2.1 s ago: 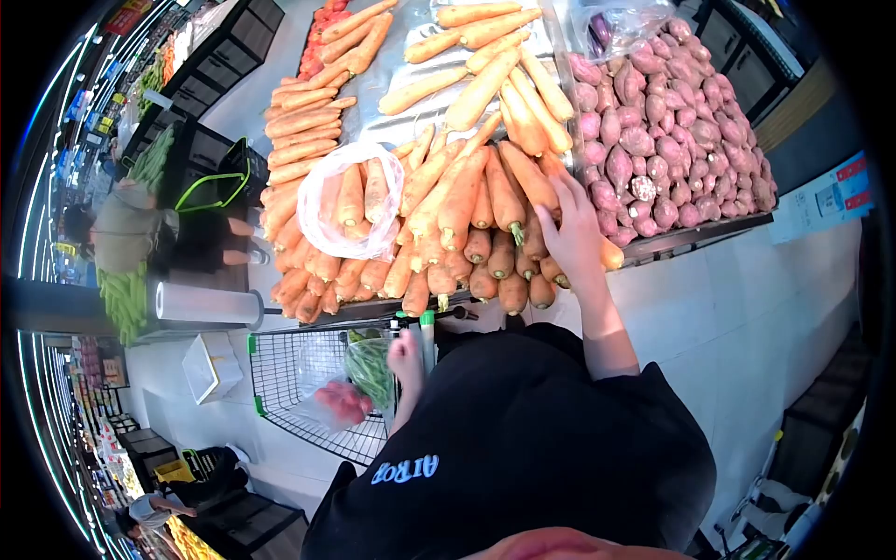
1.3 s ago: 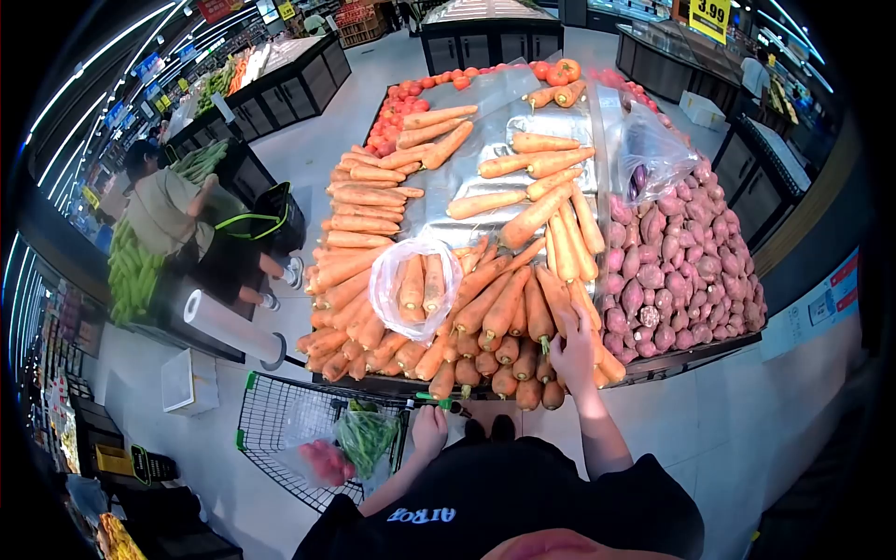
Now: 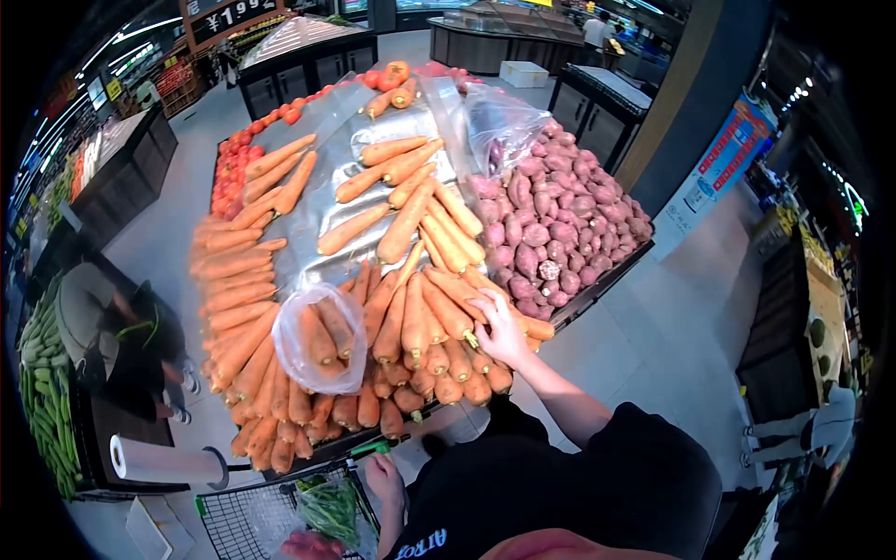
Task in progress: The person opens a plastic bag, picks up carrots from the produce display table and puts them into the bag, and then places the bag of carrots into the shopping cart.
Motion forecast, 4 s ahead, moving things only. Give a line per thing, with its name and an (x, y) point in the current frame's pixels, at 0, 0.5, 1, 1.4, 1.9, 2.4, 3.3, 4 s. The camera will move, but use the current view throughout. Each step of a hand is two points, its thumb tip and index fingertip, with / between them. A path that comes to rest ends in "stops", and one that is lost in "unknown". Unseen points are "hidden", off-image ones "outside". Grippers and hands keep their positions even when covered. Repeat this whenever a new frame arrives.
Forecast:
long carrot with dark smudges: (456, 293) (456, 293) (468, 293) (417, 393) (401, 392) (402, 388) (413, 389) (359, 310)
left hand: (380, 454)/(385, 465) (383, 445)/(388, 458) (371, 444)/(375, 453) (380, 416)/(351, 395) (381, 427)/(347, 412) (382, 419)/(349, 400) (401, 410)/(380, 392) (280, 326)/(264, 329)
right hand: (481, 323)/(473, 301) (481, 324)/(473, 302) (501, 316)/(505, 288) (468, 406)/(452, 374) (454, 382)/(430, 348) (448, 357)/(435, 343) (451, 365)/(435, 359) (389, 320)/(387, 284)

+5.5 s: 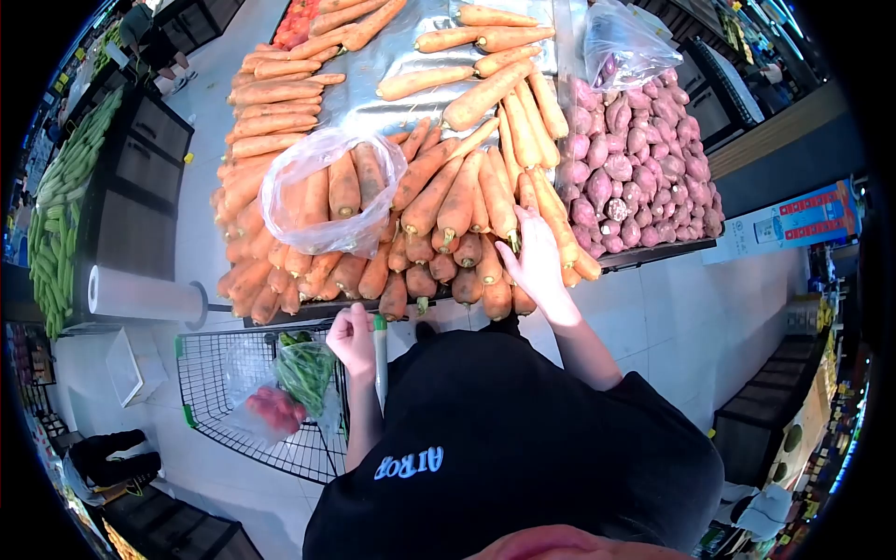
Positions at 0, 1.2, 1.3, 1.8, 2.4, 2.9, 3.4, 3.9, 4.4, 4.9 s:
long carrot with green stem stub: (497, 195) (480, 244) (469, 246) (442, 256) (445, 265) (470, 216) (344, 173) (318, 194) stops
left hand: (353, 304)/(363, 322) (411, 278)/(392, 233) (405, 277)/(384, 234) (367, 274)/(361, 250) (394, 278)/(381, 254) (381, 269)/(385, 260) (335, 225)/(357, 244) (362, 239)/(380, 262) (385, 298)/(390, 316) (399, 295)/(402, 310)
right hand: (503, 243)/(518, 209) (564, 252)/(557, 227) (548, 255)/(544, 228) (513, 272)/(507, 218) (529, 228)/(498, 226) (534, 236)/(531, 197) (343, 198)/(338, 152) (384, 221)/(378, 212) (515, 262)/(528, 231) (522, 253)/(525, 224)

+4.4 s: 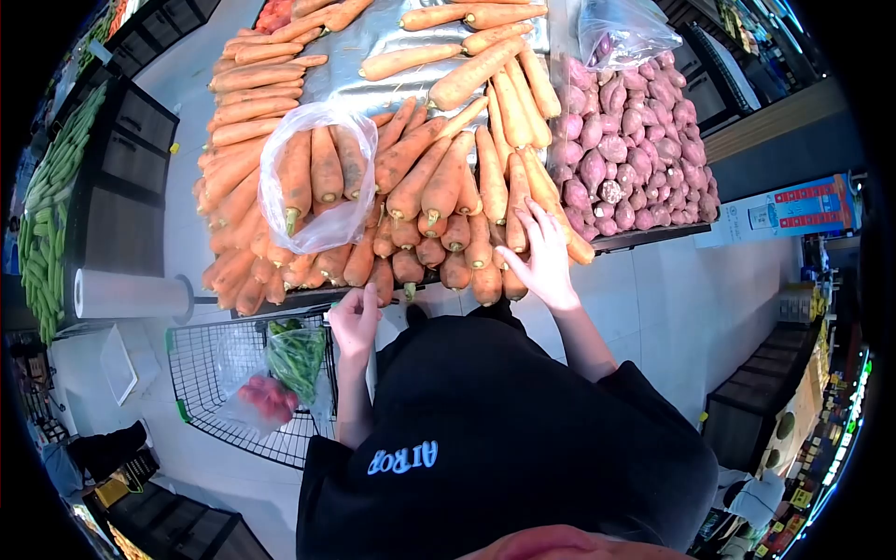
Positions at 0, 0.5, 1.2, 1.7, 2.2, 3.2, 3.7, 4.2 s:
dirt-streaked carrot: (518, 200) (518, 200) (439, 268) (422, 273) (434, 268) (357, 142) (372, 144) (372, 144)
left hand: (371, 286)/(377, 304) (385, 282)/(388, 297) (416, 301)/(397, 262) (392, 297)/(380, 265) (405, 283)/(398, 258) (371, 305)/(375, 297) (389, 296)/(395, 287) (368, 314)/(372, 306)
right hand: (505, 246)/(518, 213) (512, 236)/(515, 206) (497, 272)/(489, 224) (485, 264)/(473, 253) (498, 259)/(479, 274) (350, 167)/(357, 133) (372, 206)/(372, 148) (391, 163)/(374, 125)

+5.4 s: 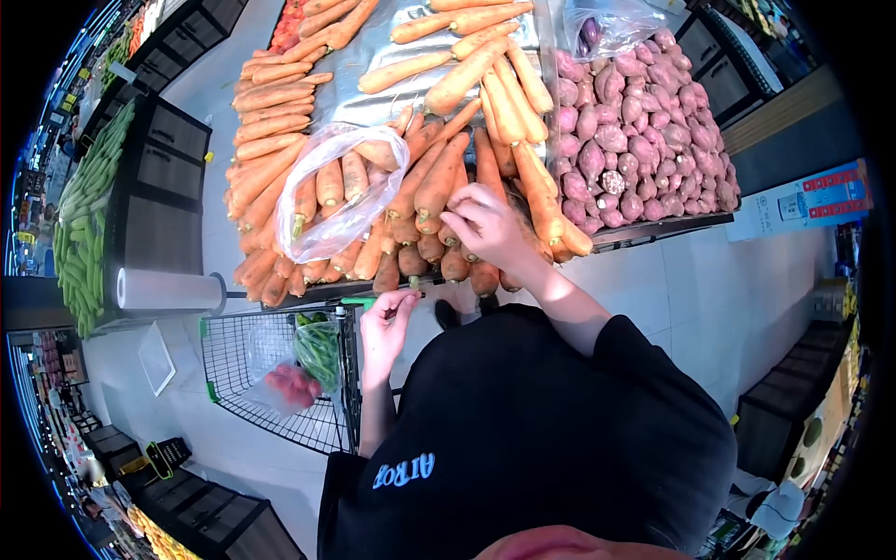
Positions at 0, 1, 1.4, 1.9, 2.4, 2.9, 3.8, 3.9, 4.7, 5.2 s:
clear plastic bag: (342, 190) (342, 190) (342, 190) (342, 190) (342, 190) (342, 190) (347, 189) (339, 184) (318, 182) (333, 191)
thick carrot: (441, 179) (442, 176) (458, 167) (490, 194) (415, 240) (396, 248) (419, 170) (407, 170) (336, 158) (349, 163)
left hand: (410, 299)/(413, 294) (432, 317)/(431, 310) (410, 296)/(411, 289) (412, 268)/(405, 240) (389, 265)/(366, 232) (377, 270)/(361, 236) (323, 159)/(311, 148) (311, 141)/(302, 136) (271, 120)/(262, 118) (327, 294)/(343, 317)
right hand: (449, 217)/(455, 213) (439, 220)/(412, 196) (462, 187)/(450, 161) (546, 201)/(560, 158) (481, 248)/(466, 197) (473, 182)/(463, 240) (442, 192)/(459, 148) (426, 194)/(442, 148) (357, 205)/(350, 161) (503, 231)/(506, 231)

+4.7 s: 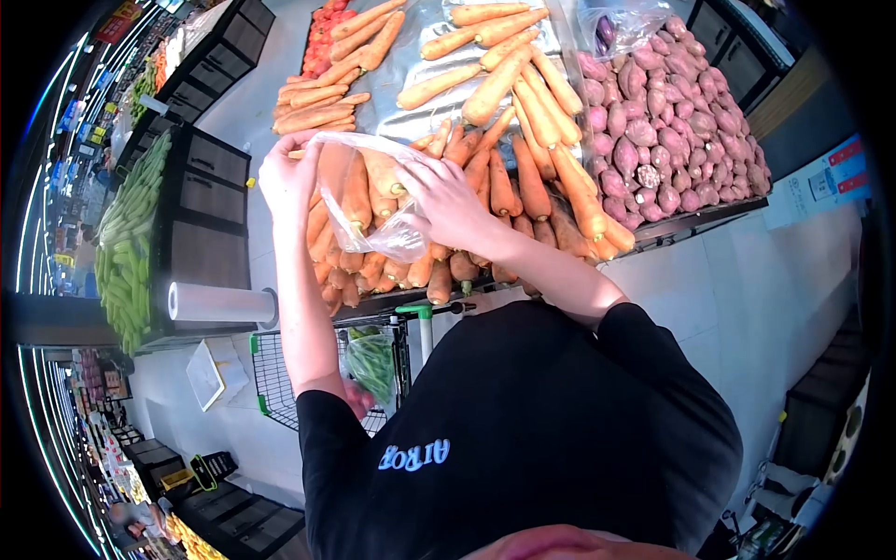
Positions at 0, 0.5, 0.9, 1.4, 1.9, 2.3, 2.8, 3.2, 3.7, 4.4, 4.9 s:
clear plastic bag: (370, 193) (385, 199) (385, 199) (385, 199) (385, 199) (385, 199) (385, 199) (385, 199) (385, 199) (384, 191) (389, 198)
medium slender carrot: (500, 185) (500, 185) (500, 185) (497, 179) (548, 182) (465, 245) (463, 249) (458, 262) (493, 198) (372, 184) (380, 183)
left hand: (320, 136)/(311, 135) (383, 299)/(399, 320) (434, 275)/(444, 289) (443, 283)/(450, 298) (439, 282)/(449, 289) (438, 255)/(423, 234) (443, 274)/(427, 248) (443, 274)/(428, 249) (374, 234)/(371, 229) (329, 159)/(322, 161) (383, 286)/(376, 290)
right hand: (408, 212)/(399, 170) (549, 230)/(552, 230) (512, 220)/(517, 215) (494, 208)/(503, 182) (589, 196)/(579, 174) (532, 259)/(514, 224) (526, 240)/(513, 216) (519, 222)/(500, 245) (541, 178)/(533, 158) (388, 221)/(370, 196) (519, 218)/(519, 210)

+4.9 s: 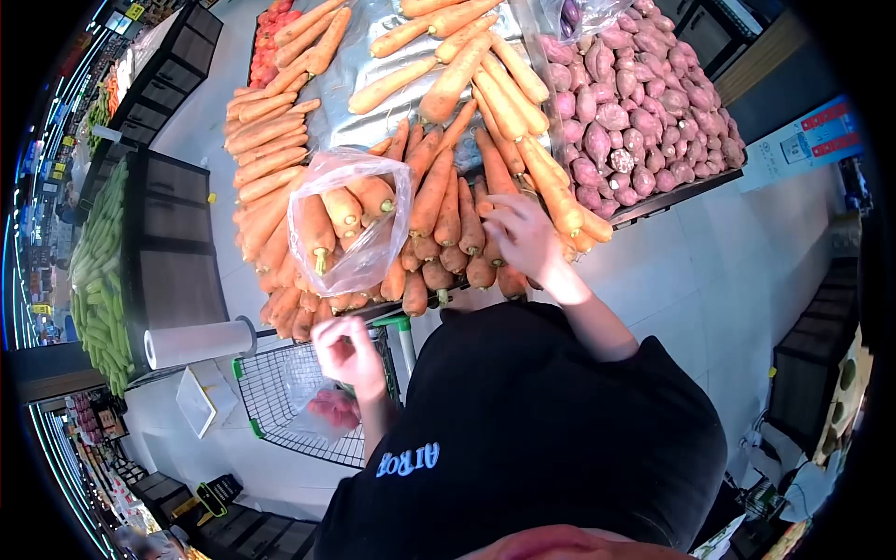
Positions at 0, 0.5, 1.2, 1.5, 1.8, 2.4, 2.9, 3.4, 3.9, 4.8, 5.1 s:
tapered carrot with dark marks: (431, 193) (431, 193) (431, 193) (436, 177) (434, 197) (479, 187) (532, 200) (480, 258) (463, 265) (478, 260) (509, 236)
left hand: (357, 317)/(350, 322) (446, 299)/(441, 296) (421, 301)/(415, 299) (416, 311)/(411, 309) (416, 316)/(411, 316) (433, 315)/(428, 313) (429, 314)/(429, 310) (436, 297)/(416, 263) (423, 301)/(403, 270) (435, 296)/(425, 271) (424, 288)/(409, 264)
right hand: (491, 225)/(491, 217) (536, 225)/(536, 220) (430, 248)/(427, 202) (419, 238)/(419, 187) (422, 231)/(432, 190) (498, 222)/(478, 193) (561, 203)/(569, 172) (529, 270)/(518, 213) (512, 276)/(491, 234) (529, 220)/(519, 239) (559, 214)/(547, 200)

